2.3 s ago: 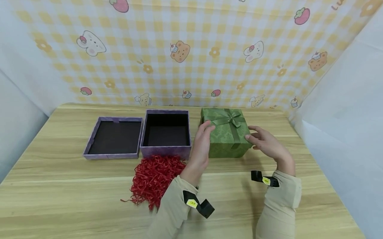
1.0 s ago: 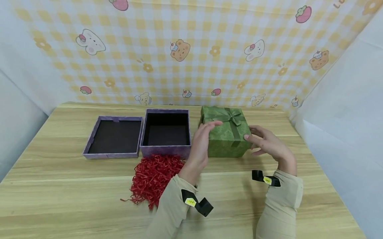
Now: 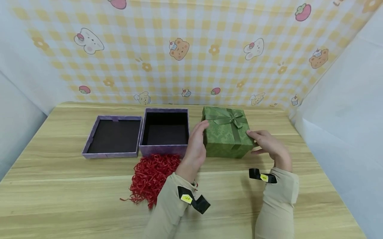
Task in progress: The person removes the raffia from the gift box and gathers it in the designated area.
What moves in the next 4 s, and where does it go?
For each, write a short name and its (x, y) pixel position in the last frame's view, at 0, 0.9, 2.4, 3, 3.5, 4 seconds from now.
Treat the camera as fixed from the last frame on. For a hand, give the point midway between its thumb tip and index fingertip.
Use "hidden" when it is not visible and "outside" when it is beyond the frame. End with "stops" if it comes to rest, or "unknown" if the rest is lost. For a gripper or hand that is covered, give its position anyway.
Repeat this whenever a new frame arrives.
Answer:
green box lid with bow: (227, 125) (227, 125) (230, 118) (232, 112) (232, 105) (238, 105)
left hand: (206, 122) (203, 123) (205, 121) (202, 113) (190, 103) (200, 107)
right hand: (245, 134) (243, 132) (249, 126) (252, 121) (267, 102) (268, 104)

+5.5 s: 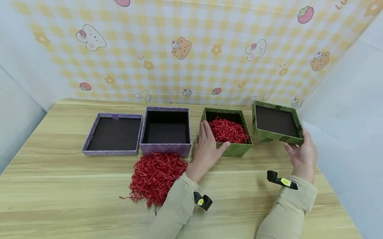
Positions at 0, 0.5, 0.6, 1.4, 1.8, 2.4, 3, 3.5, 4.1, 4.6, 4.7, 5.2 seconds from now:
green box lid with bow: (277, 123) (271, 125) (270, 127) (266, 134) stops
right hand: (302, 128) (296, 130) (295, 130) (291, 139) (290, 142) (289, 144) (294, 142) (295, 129) (255, 131) (251, 135) (249, 131) (233, 117)

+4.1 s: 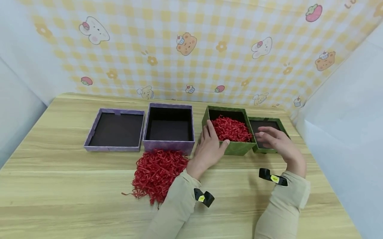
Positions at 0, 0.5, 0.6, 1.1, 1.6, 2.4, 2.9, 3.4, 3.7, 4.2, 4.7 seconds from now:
bunch of red raffia: (230, 130) (230, 130) (230, 130) (230, 130) (230, 130) (230, 133) (230, 135) (231, 136) (231, 136) (231, 132) (237, 125)
right hand: (258, 130) (254, 134) (252, 130) (238, 115) (225, 114) unknown

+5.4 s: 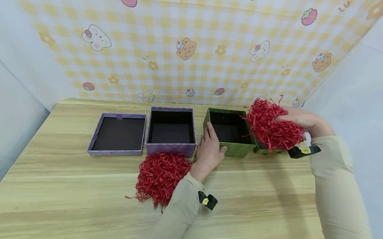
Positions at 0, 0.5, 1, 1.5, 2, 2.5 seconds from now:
bunch of red raffia: (274, 125) (287, 141) (284, 168) (276, 173) (266, 175) hidden
right hand: (268, 118) (285, 138) (277, 159) (270, 165) (259, 164) unknown

